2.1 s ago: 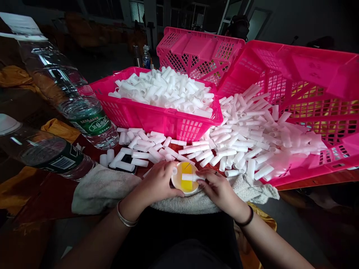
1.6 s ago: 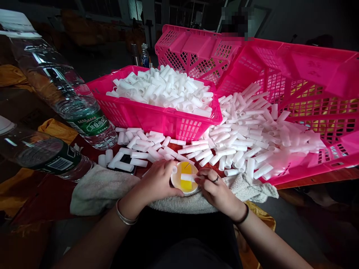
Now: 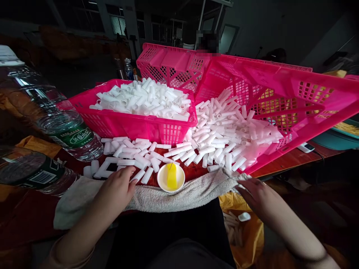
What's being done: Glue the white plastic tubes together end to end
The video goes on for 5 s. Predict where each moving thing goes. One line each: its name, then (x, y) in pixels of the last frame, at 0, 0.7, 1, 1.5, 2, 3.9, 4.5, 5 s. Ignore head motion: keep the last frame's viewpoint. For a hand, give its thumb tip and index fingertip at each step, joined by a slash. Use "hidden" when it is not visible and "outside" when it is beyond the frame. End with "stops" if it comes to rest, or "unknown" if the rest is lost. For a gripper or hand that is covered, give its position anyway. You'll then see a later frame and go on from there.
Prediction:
wide white plastic tube: (138, 176) (143, 182) (156, 178) (161, 174) (161, 174) (237, 219) hidden hidden
narrow white plastic tube: (214, 168) (194, 174) (187, 172) (176, 176) (176, 180) hidden hidden hidden
wide white plastic tube: (147, 176) (147, 176) (147, 176) (147, 176) (147, 176) (143, 172) (141, 181) (160, 177)
narrow white plastic tube: hidden hidden hidden hidden hidden hidden (191, 172) (178, 173)
left hand: (136, 179)/(138, 173) (143, 186)/(147, 179) (164, 188)/(162, 172) (170, 196)/(166, 166) (168, 195)/(165, 165) (140, 177)/(142, 172) (142, 184)/(139, 185) (168, 196)/(164, 171)
right hand: (238, 185)/(236, 186) (199, 175)/(195, 168) (189, 175)/(188, 172) (184, 180)/(178, 173) (184, 185)/(177, 181) (232, 184)/(228, 183) (198, 170)/(193, 165) (187, 176)/(178, 164)

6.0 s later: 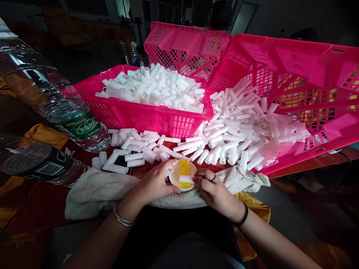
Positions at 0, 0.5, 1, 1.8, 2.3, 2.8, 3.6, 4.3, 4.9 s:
wide white plastic tube: (170, 170) (170, 170) (179, 180) (266, 229) hidden hidden hidden hidden hidden
narrow white plastic tube: (189, 179) (191, 180) (199, 180) hidden hidden hidden hidden hidden hidden
wide white plastic tube: hidden hidden (149, 157) (153, 154) (151, 163) (166, 175) (170, 172) (169, 171) (187, 187)
narrow white plastic tube: hidden hidden hidden hidden (209, 160) (187, 166) (189, 177) (190, 181) (204, 186)
left hand: (180, 192)/(178, 162) (179, 191)/(177, 161) (172, 181)/(177, 175) (151, 157)/(158, 148) (144, 165)/(152, 160) (178, 193)/(172, 166) (180, 192)/(175, 163) (180, 192)/(175, 163) (182, 190)/(186, 183)
right hand: (196, 185)/(190, 182) (196, 184)/(193, 176) (201, 183)/(199, 177) (258, 196)/(258, 199) (206, 164)/(200, 156) (191, 169)/(186, 161) (196, 182)/(192, 182) (199, 186)/(194, 185) (207, 183)/(204, 187)

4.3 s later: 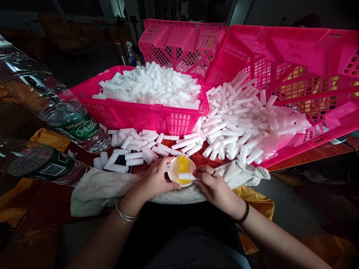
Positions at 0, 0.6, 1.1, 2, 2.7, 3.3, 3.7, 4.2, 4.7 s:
wide white plastic tube: (169, 168) (185, 183) (267, 222) hidden hidden hidden hidden hidden hidden
narrow white plastic tube: (188, 176) (200, 181) hidden hidden hidden hidden hidden hidden hidden
wide white plastic tube: hidden (147, 158) (152, 157) (157, 173) (169, 168) (168, 167) (168, 168) (204, 207) (250, 230)
narrow white plastic tube: hidden hidden hidden (186, 162) (189, 170) (189, 176) (191, 175) (213, 204) (268, 227)
left hand: (180, 188)/(174, 160) (180, 186)/(184, 178) (149, 161)/(158, 153) (157, 174)/(161, 170) (180, 188)/(174, 160) (179, 186)/(173, 159) (176, 178)/(172, 161) (198, 207)/(197, 205) (162, 179)/(167, 171)
right hand: (197, 182)/(192, 181) (203, 177)/(201, 182) (247, 191)/(248, 193) (194, 165)/(185, 158) (194, 172)/(191, 166) (194, 179)/(192, 176) (199, 180)/(197, 177) (215, 192)/(222, 208) (256, 221)/(251, 215)

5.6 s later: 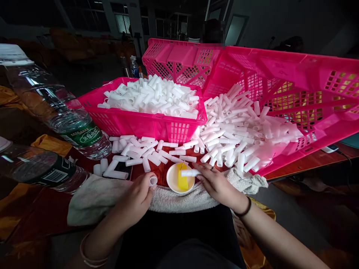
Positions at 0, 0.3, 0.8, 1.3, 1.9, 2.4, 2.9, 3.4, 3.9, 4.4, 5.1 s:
wide white plastic tube: (153, 181) (161, 179) (169, 175) (169, 175) (169, 173) (180, 183) hidden hidden hidden hidden hidden
narrow white plastic tube: (191, 173) (186, 170) (188, 176) (186, 183) (185, 185) (196, 182) hidden hidden hidden hidden hidden
wide white plastic tube: hidden hidden hidden hidden hidden hidden hidden (141, 182) (165, 182) (170, 174) (170, 174)
narrow white plastic tube: hidden hidden hidden hidden hidden hidden hidden (196, 168) (188, 174) (188, 178) (187, 182)
left hand: (154, 183)/(156, 177) (163, 182)/(165, 177) (178, 195)/(175, 166) (178, 195)/(174, 166) (178, 195)/(174, 167) (172, 184)/(179, 177) (159, 183)/(157, 169) (144, 183)/(144, 176) (165, 189)/(168, 176) (178, 194)/(174, 167) (177, 194)/(172, 167)
right hand: (200, 176)/(190, 164) (193, 174)/(185, 171) (194, 180)/(189, 174) (193, 187)/(187, 185) (194, 190)/(189, 187) (197, 181)/(196, 182) unknown

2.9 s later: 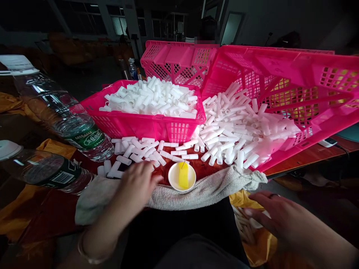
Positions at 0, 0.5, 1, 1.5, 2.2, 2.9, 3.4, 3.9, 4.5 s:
wide white plastic tube: hidden (144, 182) (167, 181) (172, 173) (172, 174) (174, 176) (202, 207) (260, 229) hidden
narrow white plastic tube: hidden (197, 166) (190, 173) (189, 176) (188, 180) (196, 176) (218, 208) hidden hidden
left hand: (161, 182)/(159, 169) (147, 182)/(147, 176) (167, 188)/(170, 175) (180, 192)/(175, 166) (179, 192)/(173, 166) (176, 179)/(177, 170) (218, 220)/(217, 222) (176, 188)/(172, 161) (179, 191)/(171, 158)

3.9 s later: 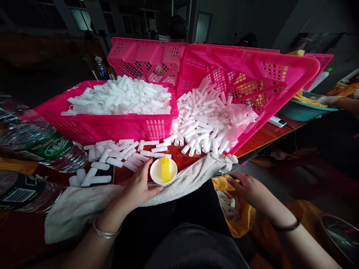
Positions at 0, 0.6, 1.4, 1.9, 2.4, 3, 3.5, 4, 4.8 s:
yellow sponge: (165, 170) (165, 177) (164, 171) stops
thin toothpick: (164, 159) (165, 159) (167, 159) (174, 170) (175, 174) (172, 159) (166, 162) (163, 163) (163, 163)
wide white plastic tube: hidden hidden hidden hidden (128, 168) (128, 168) (128, 168) (131, 168) (136, 179)
left hand: (158, 184)/(151, 159) (161, 187)/(150, 157) (161, 187)/(149, 157) (161, 188)/(149, 158) (161, 188)/(149, 158) (161, 188)/(149, 158) (163, 190)/(149, 158) (125, 169)/(133, 166) (135, 182)/(140, 179)
right hand: (228, 178)/(228, 181) (161, 162)/(160, 164) (172, 155)/(169, 160) (177, 169)/(173, 172) (178, 169)/(175, 175) (177, 158)/(173, 161) (168, 160)/(167, 163) (167, 145)/(165, 148) (171, 142)/(169, 142)

